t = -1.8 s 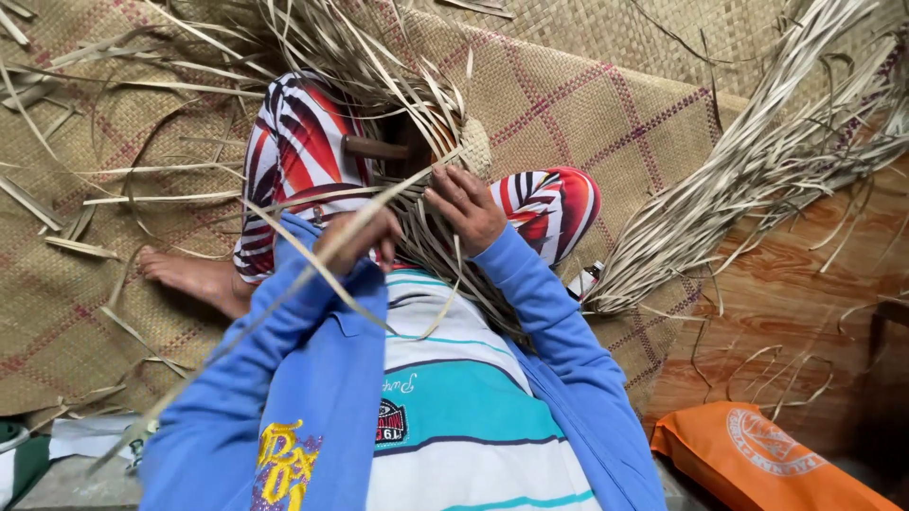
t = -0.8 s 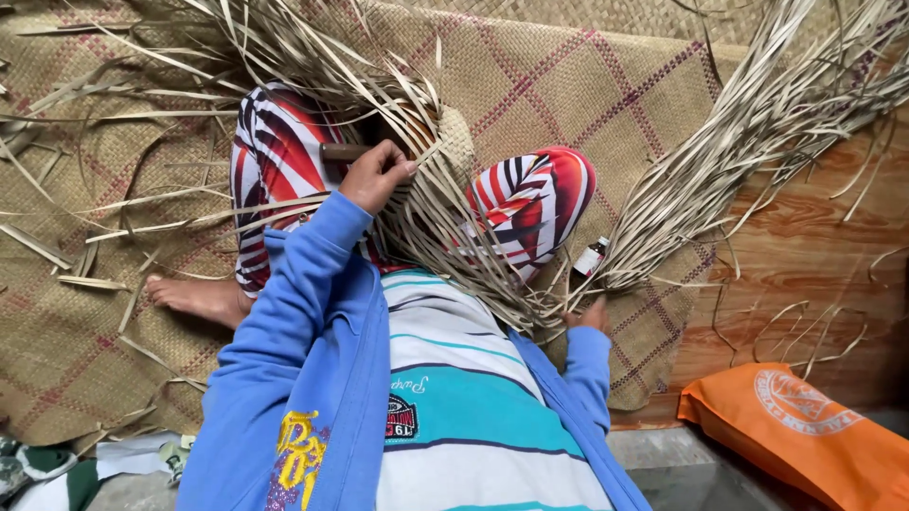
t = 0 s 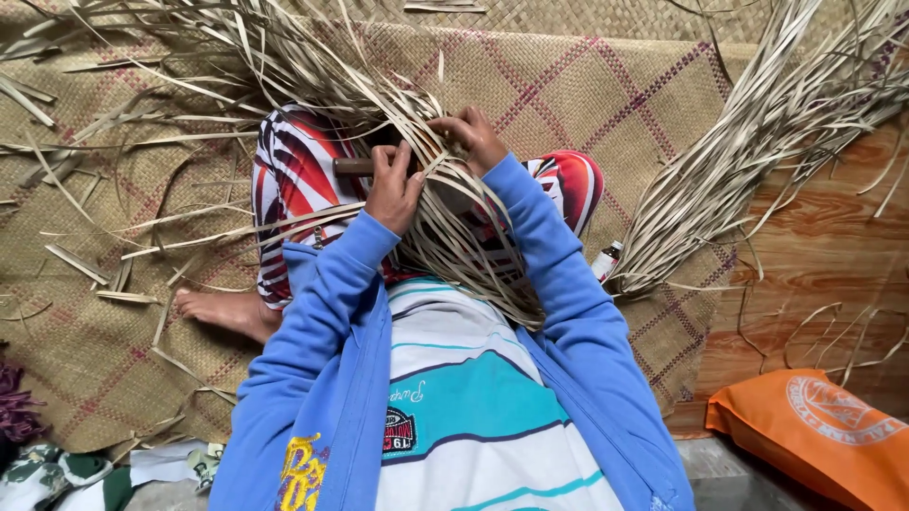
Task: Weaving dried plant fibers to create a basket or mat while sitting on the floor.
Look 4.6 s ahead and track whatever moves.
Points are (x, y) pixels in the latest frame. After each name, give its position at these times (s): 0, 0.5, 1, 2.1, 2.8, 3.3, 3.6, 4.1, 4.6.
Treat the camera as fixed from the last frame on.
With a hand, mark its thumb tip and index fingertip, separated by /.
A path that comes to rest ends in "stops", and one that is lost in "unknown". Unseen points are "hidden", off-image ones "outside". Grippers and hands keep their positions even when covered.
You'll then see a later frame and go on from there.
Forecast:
left hand: (420, 172)/(409, 140) (422, 168)/(418, 160) (415, 171)/(424, 143) (427, 153)/(424, 146) (425, 159)/(421, 152) (425, 162)/(426, 147) (422, 160)/(429, 150) (428, 150)/(433, 139) (321, 51)/(311, 54)
right hand: (439, 124)/(448, 126) (430, 149)/(429, 127) (597, 104)/(594, 102) (443, 178)/(431, 166) (447, 162)/(444, 152) (444, 169)/(445, 154) (447, 144)/(447, 139) (486, 235)/(477, 240) (585, 287)/(584, 274)

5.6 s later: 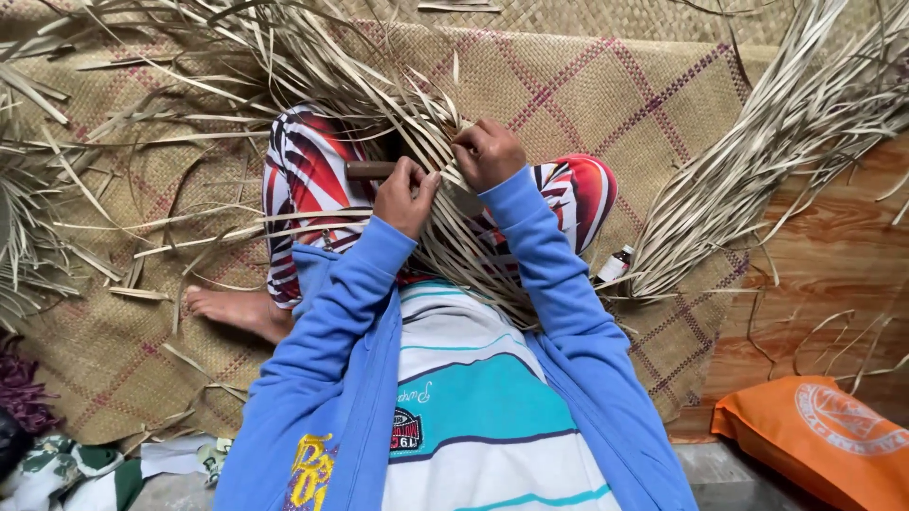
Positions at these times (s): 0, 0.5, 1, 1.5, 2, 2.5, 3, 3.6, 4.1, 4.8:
left hand: (436, 171)/(420, 182) (434, 161)/(423, 180) (421, 176)/(419, 183) (223, 275)/(224, 272) (430, 162)/(418, 151) (462, 137)/(429, 132) (450, 195)/(484, 147) (475, 45)/(475, 48) (542, 216)/(560, 189) (424, 177)/(420, 181)
right hand: (453, 143)/(460, 141) (343, 276)/(350, 268) (420, 190)/(411, 179) (435, 189)/(434, 165) (431, 190)/(431, 167) (441, 188)/(443, 175) (450, 231)/(453, 241) (440, 206)/(442, 165) (431, 180)/(427, 150) (428, 151)/(431, 142)

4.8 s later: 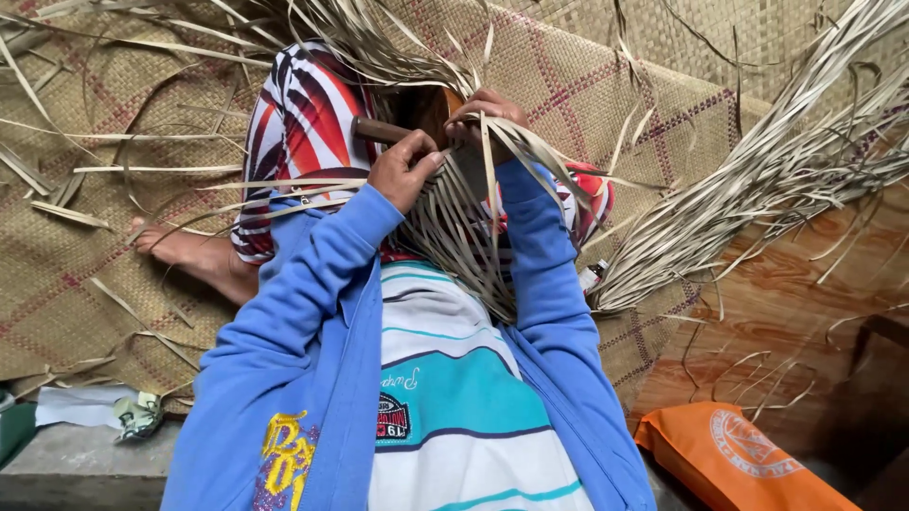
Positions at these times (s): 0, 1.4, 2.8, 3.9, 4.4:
left hand: (437, 157)/(431, 160) (449, 147)/(445, 127) (449, 135)/(454, 125) outside (433, 116)/(421, 119)
right hand: (446, 131)/(451, 122) (454, 127)/(457, 113) (482, 150)/(474, 135) (583, 285)/(583, 282) (558, 182)/(575, 168)

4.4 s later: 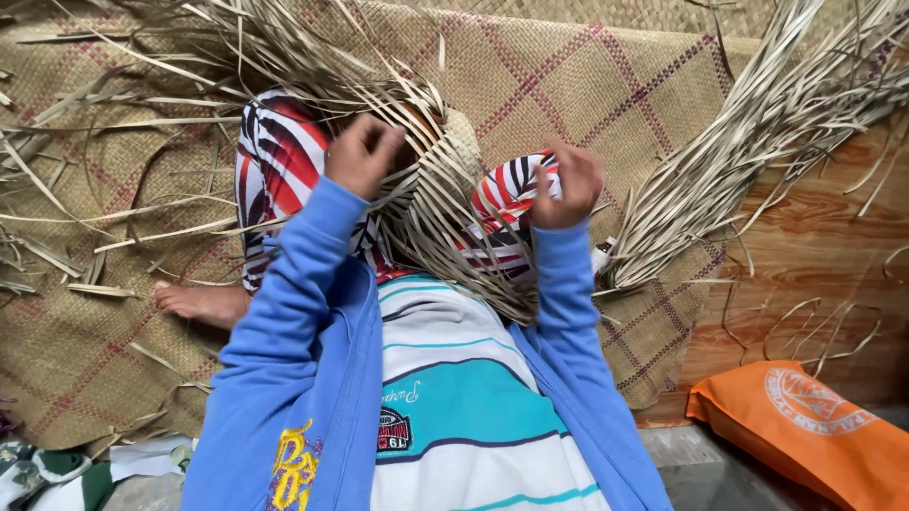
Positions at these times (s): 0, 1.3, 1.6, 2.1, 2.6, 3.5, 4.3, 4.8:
left hand: (397, 131)/(389, 136) (411, 176)/(407, 178) (426, 187)/(416, 175) (411, 162)/(395, 171) (405, 163)/(399, 174) (407, 170)/(400, 177) (417, 174)/(397, 181) (410, 147)/(387, 175)
right hand: (540, 162)/(554, 144) (361, 243)/(355, 244) (434, 143)/(427, 137) (457, 138)/(453, 116) (435, 139)/(426, 143) (402, 38)/(402, 54) (423, 104)/(423, 79) (464, 142)/(459, 136)

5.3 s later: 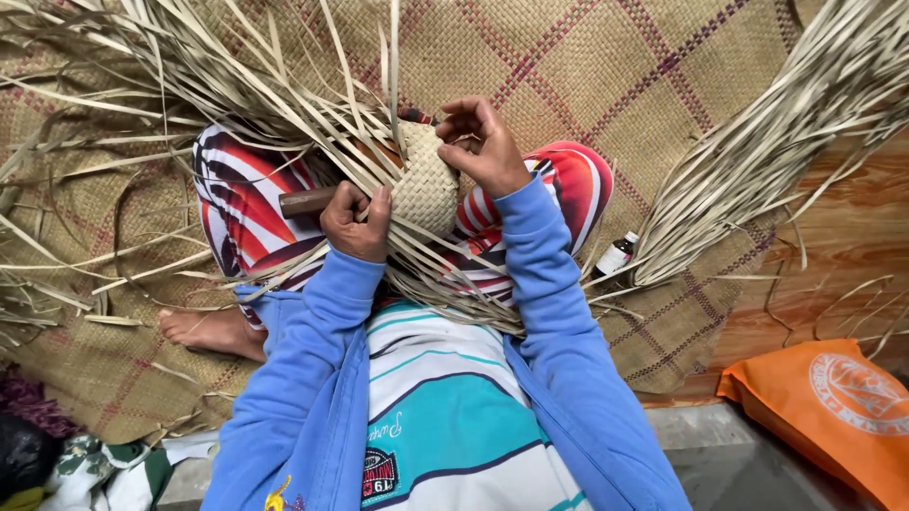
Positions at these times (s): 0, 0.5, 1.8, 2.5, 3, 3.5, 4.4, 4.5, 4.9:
left hand: (383, 187)/(364, 217) (383, 192)/(364, 216) (388, 191)/(377, 216) (370, 188)/(377, 214) (366, 185)/(379, 216) (365, 184)/(378, 217) (373, 183)/(379, 209) stops
right hand: (437, 153)/(444, 108) (442, 152)/(443, 108) (436, 161)/(439, 113) (429, 169)/(437, 117) (425, 174)/(432, 118) (420, 183)/(431, 117) (417, 191)/(429, 120) stops

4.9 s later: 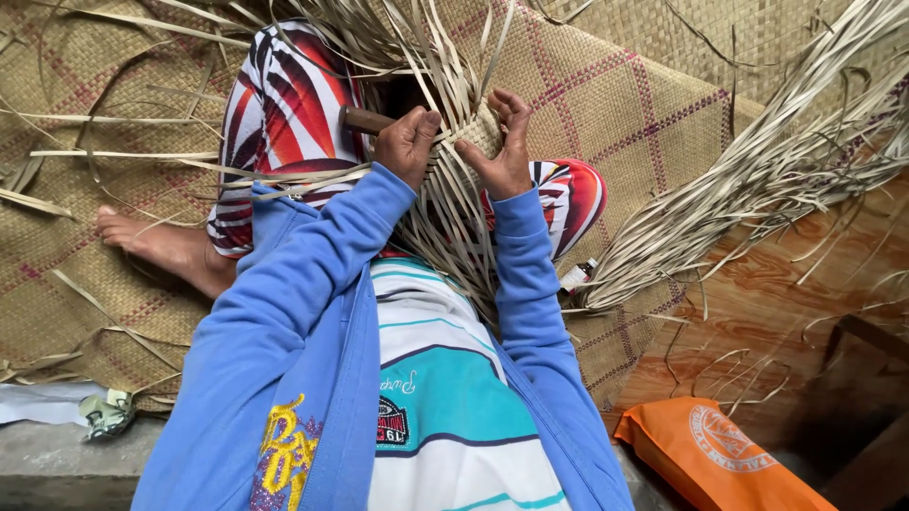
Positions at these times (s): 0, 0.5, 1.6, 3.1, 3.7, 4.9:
right hand: (459, 145)/(497, 92) (475, 195)/(477, 196) (445, 143)/(476, 113) (439, 158)/(474, 116) (503, 244)/(501, 249) (506, 124)/(498, 108)

